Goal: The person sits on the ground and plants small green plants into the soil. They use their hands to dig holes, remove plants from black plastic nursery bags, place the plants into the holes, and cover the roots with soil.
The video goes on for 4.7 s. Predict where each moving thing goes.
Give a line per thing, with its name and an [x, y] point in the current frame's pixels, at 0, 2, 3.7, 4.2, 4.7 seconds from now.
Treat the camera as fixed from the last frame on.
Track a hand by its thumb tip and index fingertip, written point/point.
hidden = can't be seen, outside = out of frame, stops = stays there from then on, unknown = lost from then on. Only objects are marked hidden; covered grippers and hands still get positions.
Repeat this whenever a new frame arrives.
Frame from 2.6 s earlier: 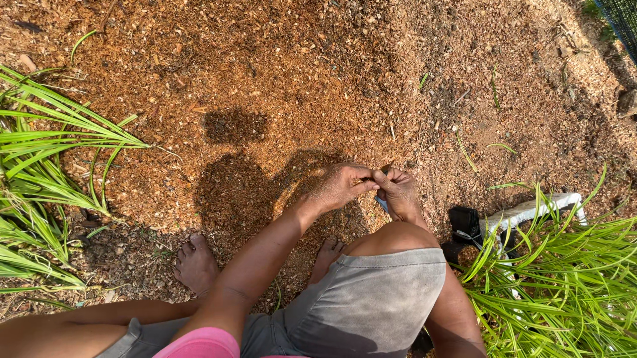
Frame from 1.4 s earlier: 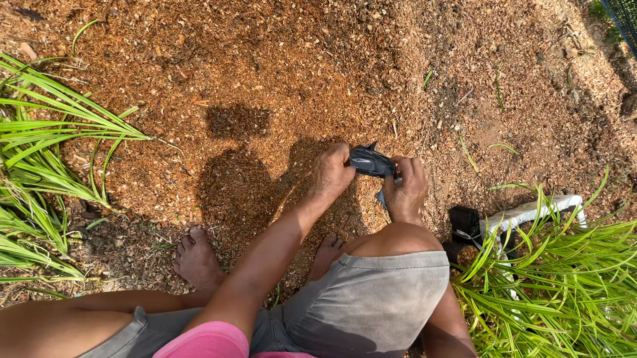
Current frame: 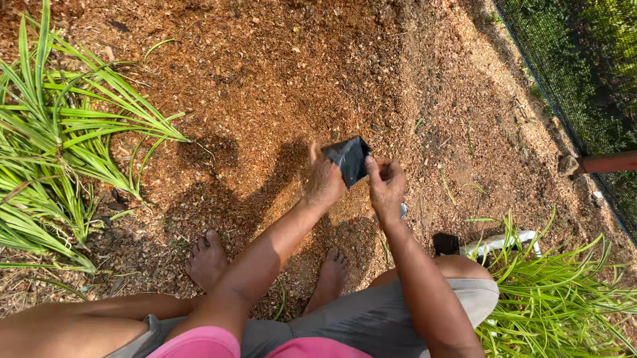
black plastic nursery bag: [348, 159] [308, 171] [330, 161] [333, 160] [326, 174]
left hand: [348, 173]/[349, 158] [287, 169]/[290, 166] [291, 150]/[299, 150] [324, 209]/[325, 204] [308, 179]/[301, 175]
right hand: [368, 160]/[370, 165] [309, 181]/[307, 186] [321, 160]/[321, 155] [325, 172]/[327, 173] [318, 181]/[319, 181]

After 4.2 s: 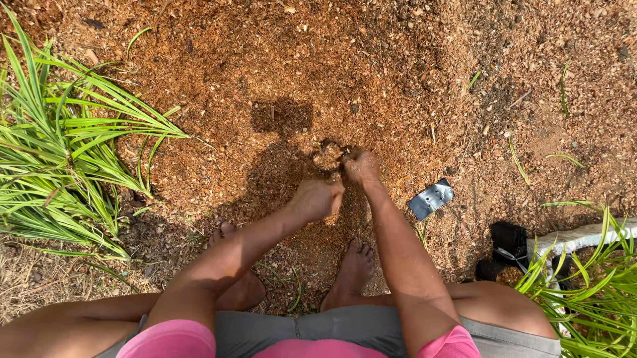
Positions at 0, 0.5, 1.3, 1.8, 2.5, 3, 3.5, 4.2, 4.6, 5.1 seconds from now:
black plastic nursery bag: [329, 157] [326, 170] [341, 171] [341, 171] [342, 168] [326, 161] [321, 166] stops
green long-leaved seedling: [139, 117] [139, 117] [139, 117] [139, 117] [139, 117] [139, 117] [139, 117] [370, 107] [387, 113] [346, 131]
left hand: [336, 206]/[338, 200] [319, 170]/[313, 165] [336, 195]/[340, 180] [333, 195]/[344, 182] [328, 191]/[335, 179] [298, 150]/[302, 146] [211, 115]/[209, 122] [335, 151]/[334, 137] [317, 134]/[321, 125] [325, 153]/[325, 147]
right hand: [342, 160]/[346, 161] [340, 168]/[344, 166] [342, 165]/[341, 171] [348, 158]/[346, 165] [342, 164]/[345, 171] [343, 158]/[346, 163] [304, 131]/[310, 133] [341, 143]/[346, 142] [350, 144]/[353, 146] [333, 159]/[332, 156]

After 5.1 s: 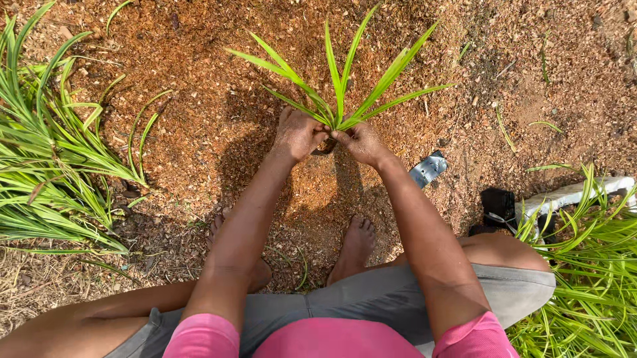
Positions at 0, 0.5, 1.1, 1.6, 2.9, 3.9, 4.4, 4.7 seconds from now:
green long-leaved seedling: [343, 104] [350, 114] [405, 82] [412, 92] [366, 99] [327, 169] [328, 167] [348, 136]
left hand: [323, 129]/[323, 123] [318, 128]/[318, 129] [318, 152]/[324, 137] [343, 140]/[344, 123] [312, 158]/[318, 145] [301, 114]/[302, 98] [324, 118]/[331, 115] [288, 116]/[297, 108]
right hand: [334, 133]/[332, 130] [336, 134]/[341, 129] [369, 100]/[372, 104] [374, 106]/[377, 107] [350, 125]/[353, 122] [330, 173]/[325, 151] [333, 164]/[325, 146] [341, 137]/[340, 134]

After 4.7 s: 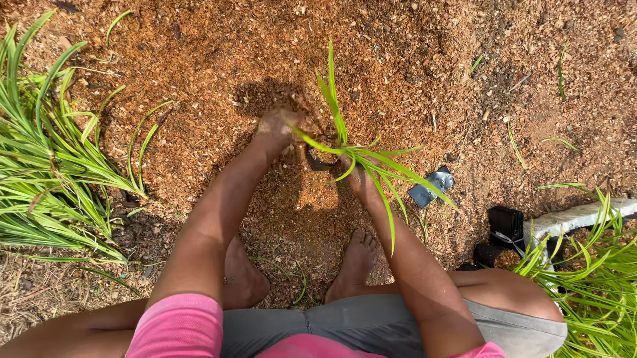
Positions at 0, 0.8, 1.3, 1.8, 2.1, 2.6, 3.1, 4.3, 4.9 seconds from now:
black plastic nursery bag: [321, 157] [326, 165] [324, 163] [336, 166] [328, 161] [335, 166] [338, 167] [337, 165] [336, 170]
green long-leaved seedling: [350, 151] [345, 152] [346, 157] [337, 164] [333, 166] [343, 155] [332, 135] [334, 117] [337, 126]
left hand: [289, 129]/[299, 120] [318, 161]/[325, 153] [315, 153]/[317, 136] [267, 88]/[273, 75] [312, 141]/[321, 131] [334, 142]/[341, 134] [330, 170]/[326, 147] [328, 159]/[326, 133] [321, 157]/[322, 146]
right hand: [343, 152]/[342, 147] [347, 152]/[342, 158] [341, 166]/[339, 180] [341, 165]/[341, 155] [344, 167]/[336, 142] [343, 176]/[347, 149] [342, 149]/[341, 140] [340, 163]/[339, 165] [332, 173]/[330, 168]

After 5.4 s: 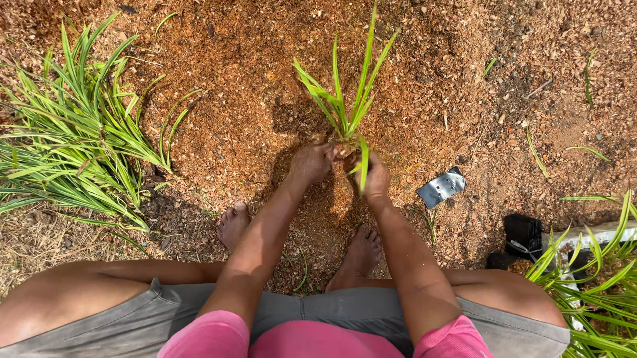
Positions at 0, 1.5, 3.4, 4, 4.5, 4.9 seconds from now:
green long-leaved seedling: [348, 117] [349, 141] [349, 134] [350, 135] [347, 134] [338, 134]
left hand: [330, 158]/[335, 148] [347, 150]/[334, 132] [336, 146]/[335, 139] [307, 128]/[312, 123] [331, 150]/[335, 139] [316, 129]/[321, 131]
right hand: [352, 165]/[355, 166] [374, 155]/[364, 145] [349, 160]/[351, 158] [352, 157]/[351, 162] [367, 164]/[364, 157] [345, 159]/[355, 147]

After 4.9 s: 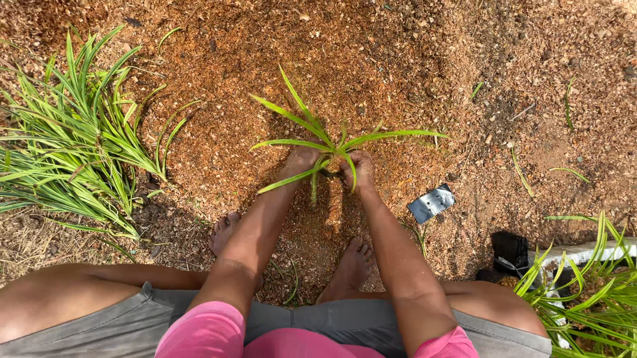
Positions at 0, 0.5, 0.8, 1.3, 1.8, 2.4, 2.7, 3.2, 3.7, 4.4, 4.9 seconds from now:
black plastic nursery bag: [331, 167] [339, 161] [333, 163] [341, 166] [341, 164] [547, 181] [525, 199] stops
green long-leaved seedling: [334, 145] [350, 146] [344, 150] [354, 130] [364, 119] outside [599, 198] stops
flat shiny black nursery bag: [431, 203] [431, 203] [431, 203] [431, 203] [431, 203] [431, 203] [431, 203] [445, 186] [477, 151] [380, 178] [351, 194]
left hand: [312, 140]/[317, 141] [334, 146]/[331, 138] [313, 159]/[316, 156] [340, 161]/[336, 146] [337, 147]/[332, 130] [332, 157]/[323, 129] [339, 232]/[349, 221] [353, 168]/[350, 154] [291, 163]/[299, 154] [375, 169]/[377, 170] [351, 178]/[362, 175]
right hand: [341, 169]/[350, 158] [343, 164]/[351, 152] [344, 161]/[347, 152] [338, 158]/[347, 152] [359, 157]/[357, 158] [551, 198]/[549, 201] [483, 196]/[493, 201] [459, 186]/[463, 188] [474, 147]/[479, 159] [378, 174]/[380, 180] [357, 202]/[381, 173]

